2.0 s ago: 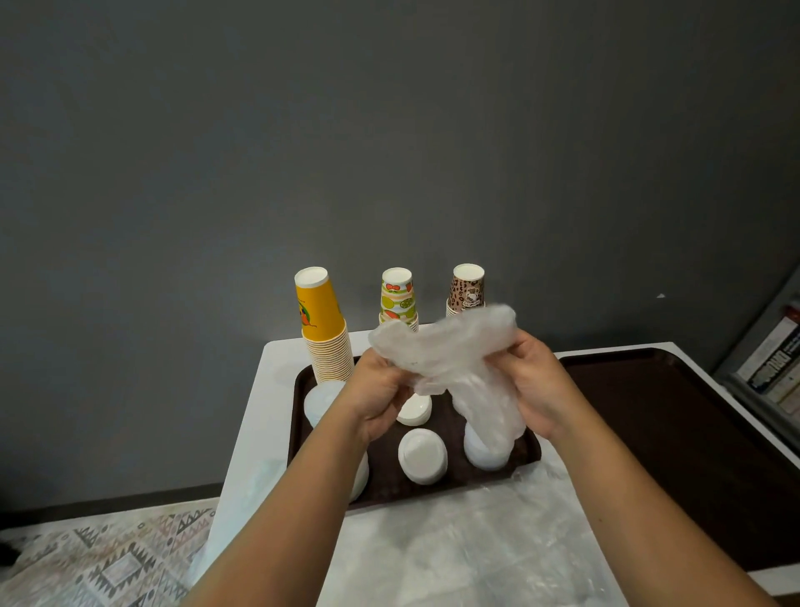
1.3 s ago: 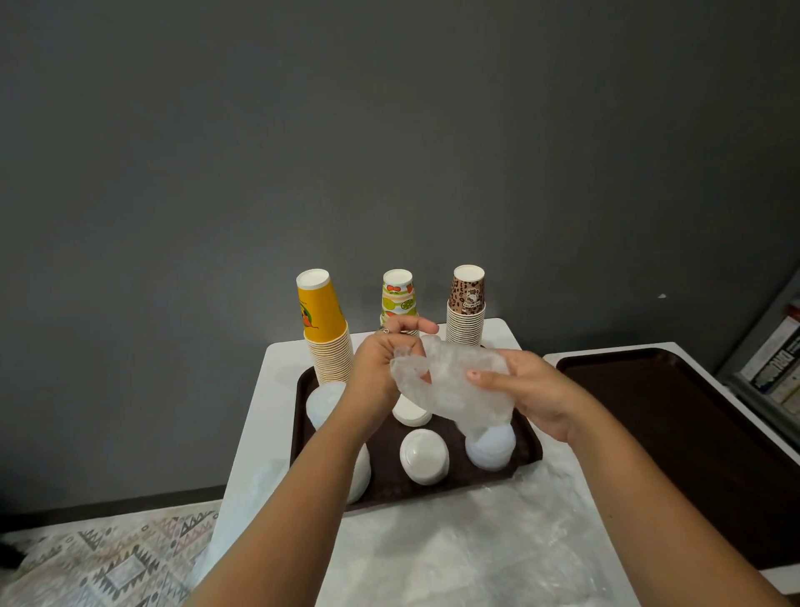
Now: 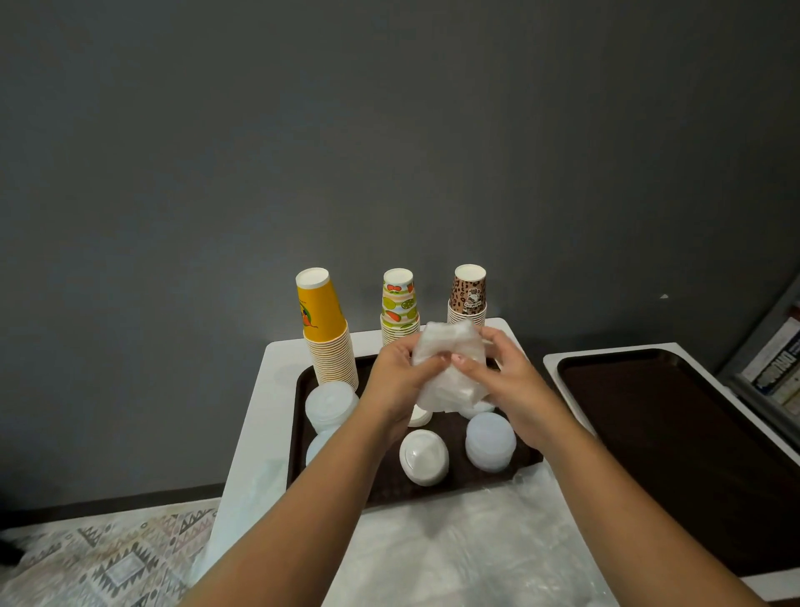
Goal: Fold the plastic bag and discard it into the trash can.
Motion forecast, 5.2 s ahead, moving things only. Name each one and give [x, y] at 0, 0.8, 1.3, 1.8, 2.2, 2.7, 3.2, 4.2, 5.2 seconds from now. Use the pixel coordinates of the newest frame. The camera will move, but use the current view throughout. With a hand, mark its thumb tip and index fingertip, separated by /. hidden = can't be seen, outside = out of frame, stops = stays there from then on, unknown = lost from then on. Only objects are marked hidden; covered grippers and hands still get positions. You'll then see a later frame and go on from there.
clear plastic bag: [449, 365] [466, 383] [543, 431] [722, 551] outside outside hidden hidden hidden
clear plastic bag: hidden hidden hidden hidden [506, 505] [506, 505] [506, 505] [508, 551] [452, 420]
left hand: [448, 360]/[455, 341] [442, 365]/[465, 374] [539, 434]/[526, 423] [683, 519]/[705, 526] outside outside outside [529, 499]/[526, 467] [465, 320]/[479, 324]
right hand: [451, 357]/[458, 330] [484, 387]/[477, 389] [547, 428]/[545, 411] [750, 560]/[744, 542] outside outside outside [541, 489]/[552, 449] [503, 348]/[511, 329]

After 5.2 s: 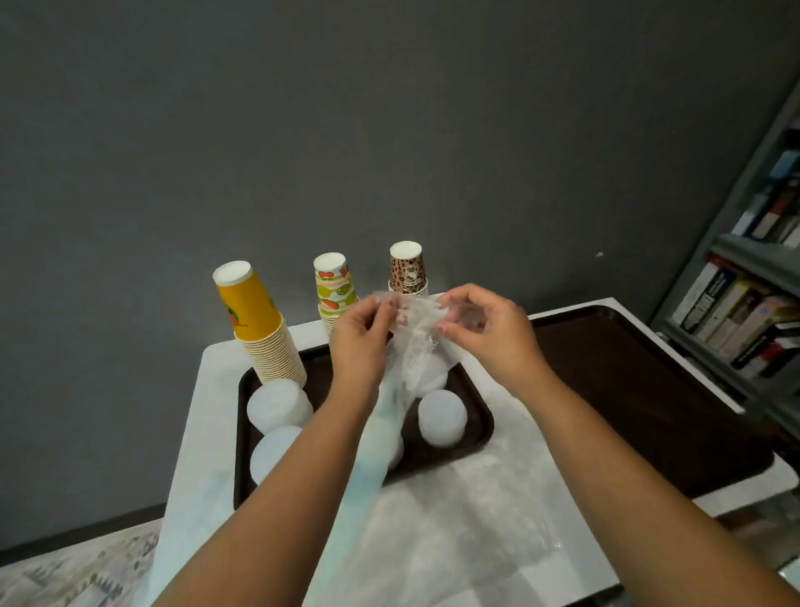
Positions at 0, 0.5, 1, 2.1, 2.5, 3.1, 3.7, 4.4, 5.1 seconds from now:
clear plastic bag: [390, 407] [354, 408] [372, 385] [329, 381] [353, 339] [361, 316] [375, 362] [379, 360] [389, 344]
left hand: [391, 302]/[405, 304] [315, 243]/[331, 264] [360, 393]/[370, 372] [340, 291]/[339, 277] [335, 295]/[276, 280] [339, 334]/[338, 299] [336, 352]/[343, 346] [375, 372]/[366, 337] [364, 367]/[367, 331]
right hand: [432, 327]/[436, 307] [375, 306]/[364, 293] [412, 259]/[400, 245] [322, 341]/[343, 267] [351, 335]/[348, 306] [366, 338]/[369, 295] [395, 312]/[372, 321] [379, 353]/[383, 308] [396, 358]/[386, 328]

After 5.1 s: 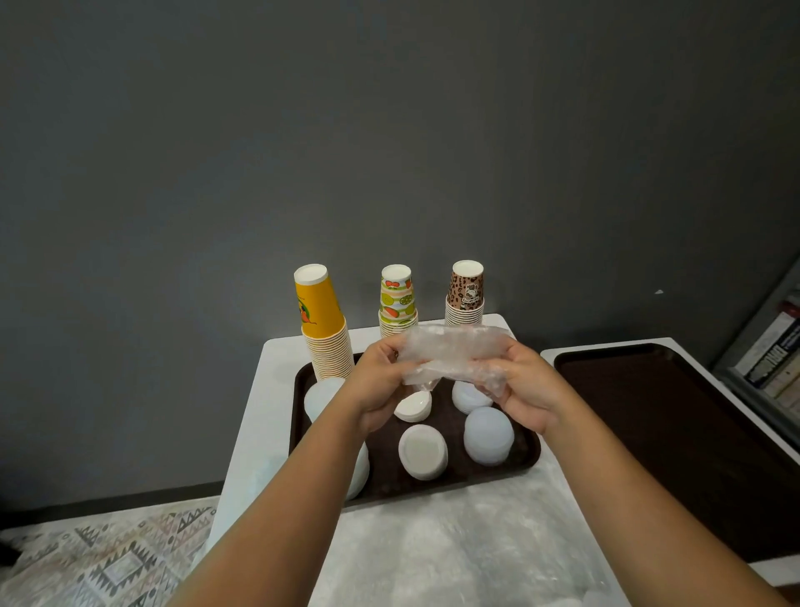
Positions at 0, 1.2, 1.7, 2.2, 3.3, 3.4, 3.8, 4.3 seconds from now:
clear plastic bag: [455, 354] [453, 380] [452, 365] [477, 366] outside outside outside hidden
left hand: [434, 372]/[439, 339] [464, 392]/[460, 375] [461, 368]/[456, 344] [484, 357]/[482, 345] outside outside outside outside
right hand: [464, 368]/[458, 338] [459, 358]/[451, 352] [464, 342]/[452, 331] [503, 342]/[480, 342] outside outside outside outside

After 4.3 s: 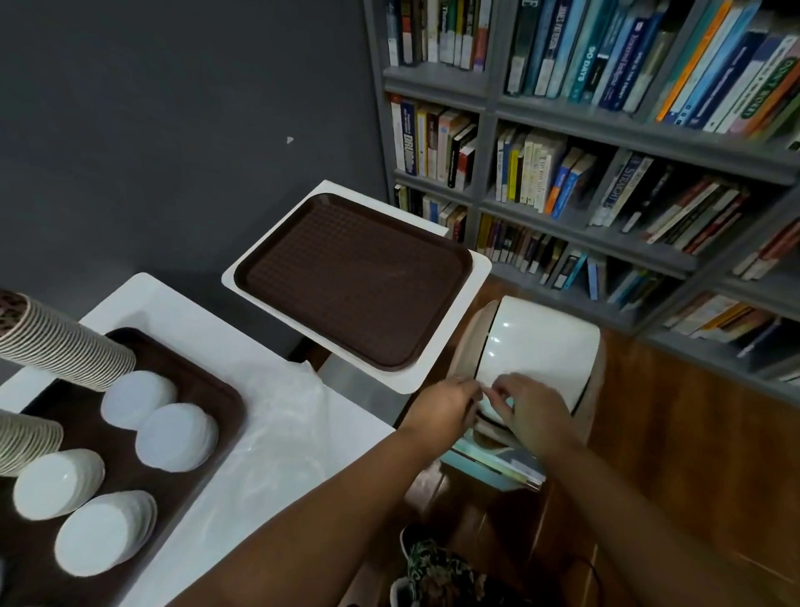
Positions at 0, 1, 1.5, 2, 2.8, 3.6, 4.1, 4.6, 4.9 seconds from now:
clear plastic bag: [262, 469] [262, 469] [246, 566] [178, 569] outside outside outside outside outside
white trash can swing lid: [540, 357] [479, 419] [479, 419] [479, 419] hidden hidden hidden hidden hidden
left hand: [472, 400]/[476, 391] [237, 495]/[218, 466] [252, 538]/[198, 477] [180, 546]/[169, 526] outside outside outside outside outside
right hand: [486, 388]/[492, 394] [254, 467]/[258, 435] [257, 448]/[250, 452] [191, 406]/[183, 415] [94, 361]/[91, 364] outside outside outside outside

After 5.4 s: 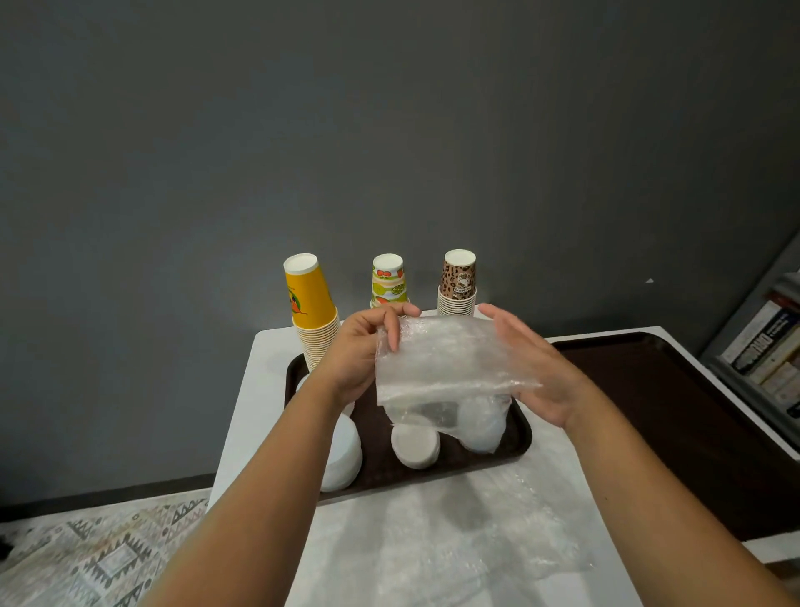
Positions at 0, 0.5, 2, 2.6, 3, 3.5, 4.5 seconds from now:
clear plastic bag: [450, 369] [455, 353] [450, 346] [455, 361] [453, 368] [480, 357] outside
left hand: [410, 340]/[399, 346] [437, 364]/[434, 338] [448, 333]/[440, 296] [458, 366]/[466, 347] [466, 365]/[471, 349] [488, 343]/[476, 331] [795, 589]/outside
right hand: [491, 319]/[471, 306] [477, 338]/[487, 293] [474, 331]/[465, 311] [475, 324]/[463, 314] [456, 350]/[443, 341] [483, 362]/[492, 332] outside

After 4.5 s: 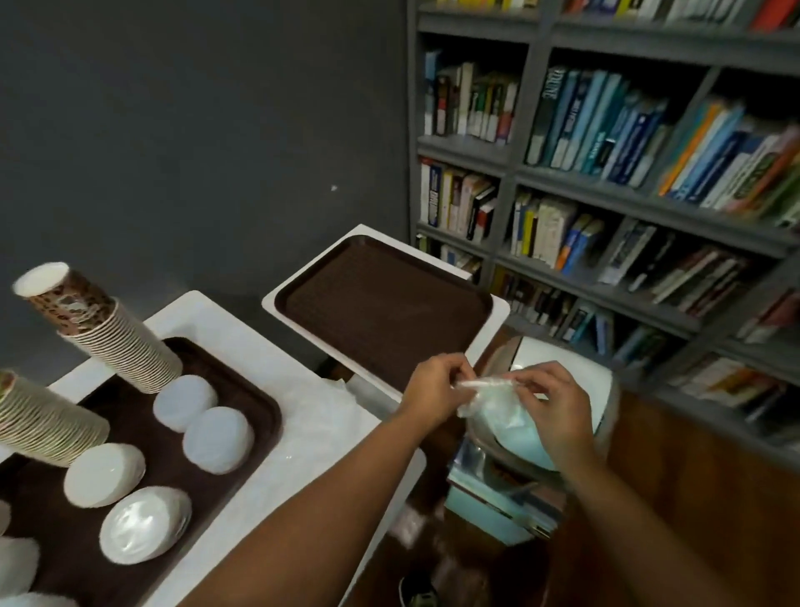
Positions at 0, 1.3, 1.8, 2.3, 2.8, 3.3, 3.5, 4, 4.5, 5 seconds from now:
clear plastic bag: [294, 463] [294, 463] [294, 463] [312, 560] [246, 553] [148, 459] [68, 419] [59, 410] [76, 430] [65, 386]
left hand: [475, 392]/[474, 387] [479, 406]/[479, 407] [327, 423]/[331, 408] [307, 531]/[268, 470] [241, 511]/[230, 468] [44, 540]/[54, 507] outside outside outside outside
right hand: [516, 389]/[505, 381] [488, 408]/[489, 408] [349, 428]/[350, 422] [313, 490]/[307, 449] [253, 419]/[254, 425] [194, 269]/[189, 281] [186, 279]/[177, 289] [85, 458]/[69, 470] [1, 337]/outside [26, 292]/outside

